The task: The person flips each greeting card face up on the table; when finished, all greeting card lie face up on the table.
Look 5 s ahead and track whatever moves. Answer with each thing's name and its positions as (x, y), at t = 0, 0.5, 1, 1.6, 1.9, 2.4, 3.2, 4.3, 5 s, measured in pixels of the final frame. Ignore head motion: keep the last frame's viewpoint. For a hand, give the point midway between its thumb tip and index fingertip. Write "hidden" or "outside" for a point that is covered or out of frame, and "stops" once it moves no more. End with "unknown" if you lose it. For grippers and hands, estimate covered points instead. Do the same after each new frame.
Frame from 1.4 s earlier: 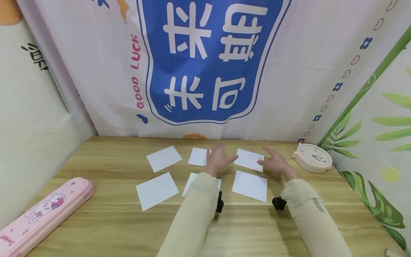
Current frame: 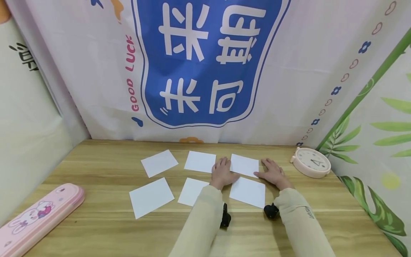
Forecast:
plum blossom greeting card: (245, 166) (244, 163) (245, 160) (243, 156) (245, 155) (244, 158) (245, 159) (245, 164) (245, 163)
left hand: (229, 166) (225, 162) (225, 159) (224, 152) (225, 152) (225, 156) (232, 164) (230, 172) (228, 165)
right hand: (253, 165) (251, 165) (252, 160) (251, 155) (253, 153) (252, 158) (250, 162) stops

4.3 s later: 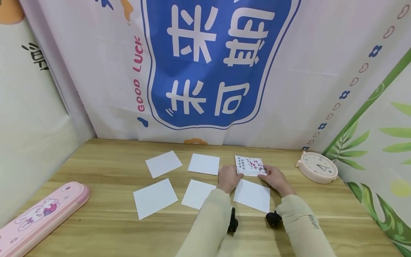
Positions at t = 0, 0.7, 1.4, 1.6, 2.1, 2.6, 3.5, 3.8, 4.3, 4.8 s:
left hand: (235, 174) (233, 167) (227, 178) (228, 185) (229, 195) (231, 196) (230, 198) (231, 199) (231, 199) (230, 195)
right hand: (255, 169) (256, 167) (260, 184) (261, 188) (261, 193) (261, 195) (258, 197) stops

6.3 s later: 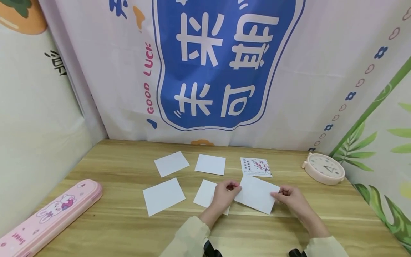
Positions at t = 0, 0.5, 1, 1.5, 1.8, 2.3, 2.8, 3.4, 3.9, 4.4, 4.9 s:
sunflower greeting card: (257, 193) (262, 191) (264, 191) (265, 193) (265, 197) stops
peach-colored greeting card: (207, 195) (207, 195) (207, 195) (207, 195) (207, 195) (207, 195) (207, 195) (207, 195) (207, 195) (207, 195) (218, 198)
left hand: (235, 187) (239, 185) (240, 187) (248, 197) (246, 205) (246, 206) (246, 206) (239, 190) (209, 177) (190, 180) (193, 194)
right hand: (268, 195) (277, 190) (275, 191) (272, 196) (270, 200) (271, 200) (271, 200) (270, 189) (243, 179) (226, 185) (220, 197)

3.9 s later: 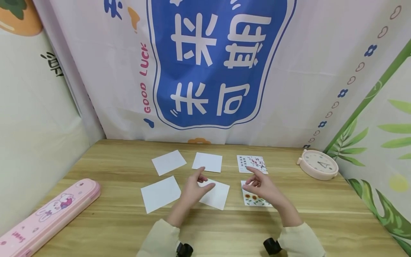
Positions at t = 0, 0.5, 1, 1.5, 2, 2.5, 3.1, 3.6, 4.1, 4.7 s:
peach-colored greeting card: (213, 193) (213, 193) (209, 192) (208, 192) (209, 191) (209, 189) (207, 183) (207, 182) (205, 185) (205, 192)
left hand: (205, 175) (187, 178) (190, 191) (190, 192) (186, 190) (187, 189) (184, 179) (186, 182) (185, 184) (190, 195)
right hand: (239, 176) (222, 182) (217, 194) (218, 192) (218, 192) (218, 189) (218, 182) (216, 184) (214, 189) (213, 195)

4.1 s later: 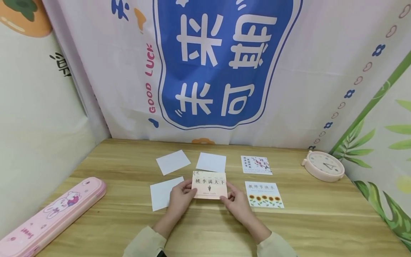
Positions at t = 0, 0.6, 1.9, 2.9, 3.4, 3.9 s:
left hand: (190, 184) (194, 195) (193, 190) (143, 182) (144, 190) (138, 185)
right hand: (218, 189) (217, 195) (218, 189) (172, 193) (168, 206) (169, 196)

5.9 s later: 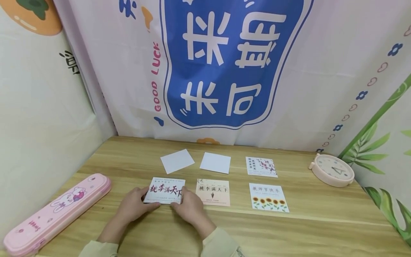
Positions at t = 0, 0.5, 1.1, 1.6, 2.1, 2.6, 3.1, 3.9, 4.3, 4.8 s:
left hand: (150, 195) (149, 195) (149, 197) (168, 171) (196, 157) (199, 163) (200, 167) (198, 160) (197, 156) (195, 156)
right hand: (170, 195) (172, 197) (171, 196) (211, 167) (224, 159) (221, 165) (222, 164) (223, 165) (224, 156) (223, 159)

